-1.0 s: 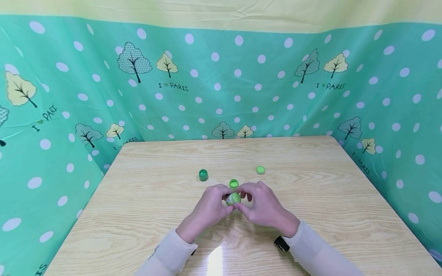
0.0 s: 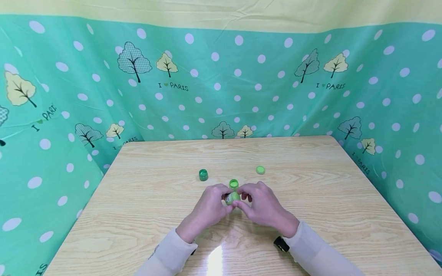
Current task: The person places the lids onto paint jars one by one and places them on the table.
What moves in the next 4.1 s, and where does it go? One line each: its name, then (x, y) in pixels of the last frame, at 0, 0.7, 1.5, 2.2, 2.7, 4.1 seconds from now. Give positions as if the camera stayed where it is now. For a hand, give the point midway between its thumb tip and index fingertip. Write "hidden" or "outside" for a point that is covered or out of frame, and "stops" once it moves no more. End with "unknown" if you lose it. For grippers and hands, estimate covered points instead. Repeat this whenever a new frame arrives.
light green paint jar: (229, 199) (229, 198) (224, 197) (208, 194) (198, 191) (181, 184)
light green lid: (235, 197) (235, 197) (227, 193) (211, 191) (200, 187) (181, 180)
left hand: (233, 203) (234, 203) (226, 199) (210, 196) (197, 192) (177, 185)
right hand: (231, 201) (232, 199) (237, 196) (245, 197) (250, 198) (263, 200)

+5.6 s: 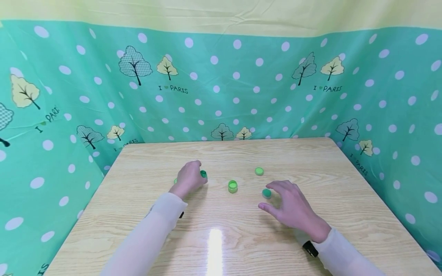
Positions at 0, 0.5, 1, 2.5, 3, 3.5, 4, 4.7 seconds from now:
dark green paint jar: (204, 176) (204, 176) (205, 176) (209, 186) (212, 191) (215, 194) (216, 196) (219, 198)
left hand: (199, 173) (199, 181) (199, 182) (207, 191) (209, 197) (212, 200) (214, 202) (217, 205)

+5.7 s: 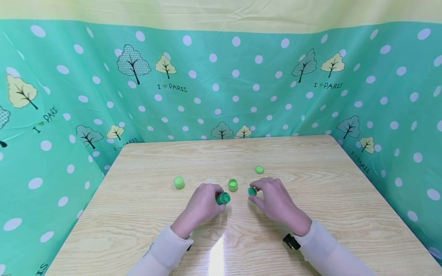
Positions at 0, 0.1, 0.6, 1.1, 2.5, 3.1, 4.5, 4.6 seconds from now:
dark green lid: (252, 192) (251, 192) (248, 193) (244, 195) (236, 199) stops
left hand: (221, 205) (222, 205) (224, 205) (225, 206) (228, 207) stops
right hand: (247, 194) (247, 195) (242, 196) (238, 198) (231, 201) stops

